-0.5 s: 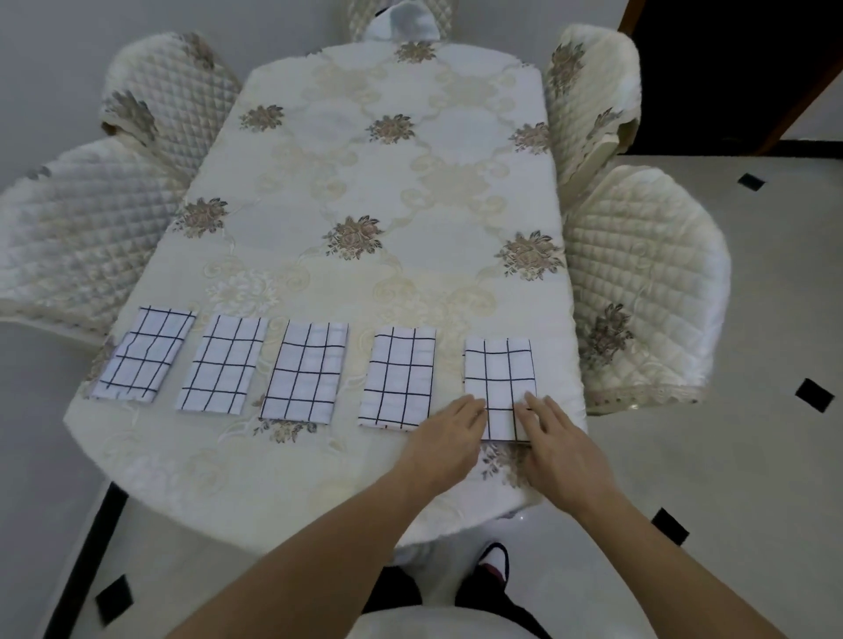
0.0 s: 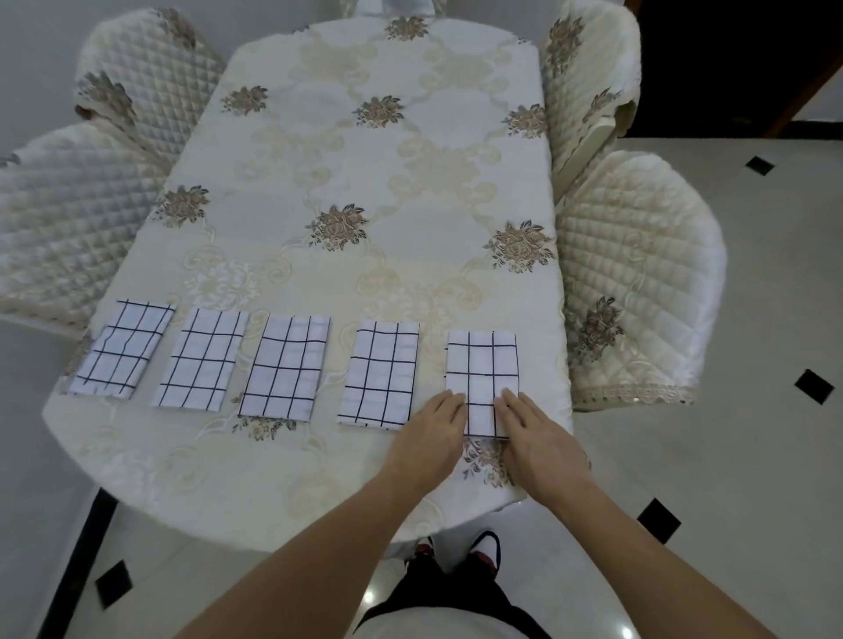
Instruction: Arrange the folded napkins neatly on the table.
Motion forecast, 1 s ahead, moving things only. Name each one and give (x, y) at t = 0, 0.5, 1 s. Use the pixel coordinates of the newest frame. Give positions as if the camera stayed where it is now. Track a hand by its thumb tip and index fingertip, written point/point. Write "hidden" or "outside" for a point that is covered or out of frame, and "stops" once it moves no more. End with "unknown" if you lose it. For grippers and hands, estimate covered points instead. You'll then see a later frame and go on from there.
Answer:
left hand: (450, 451)/(455, 412) (451, 453)/(453, 415) (458, 371)/(453, 336)
right hand: (526, 472)/(507, 418) (521, 469)/(501, 415) (504, 367)/(512, 323)

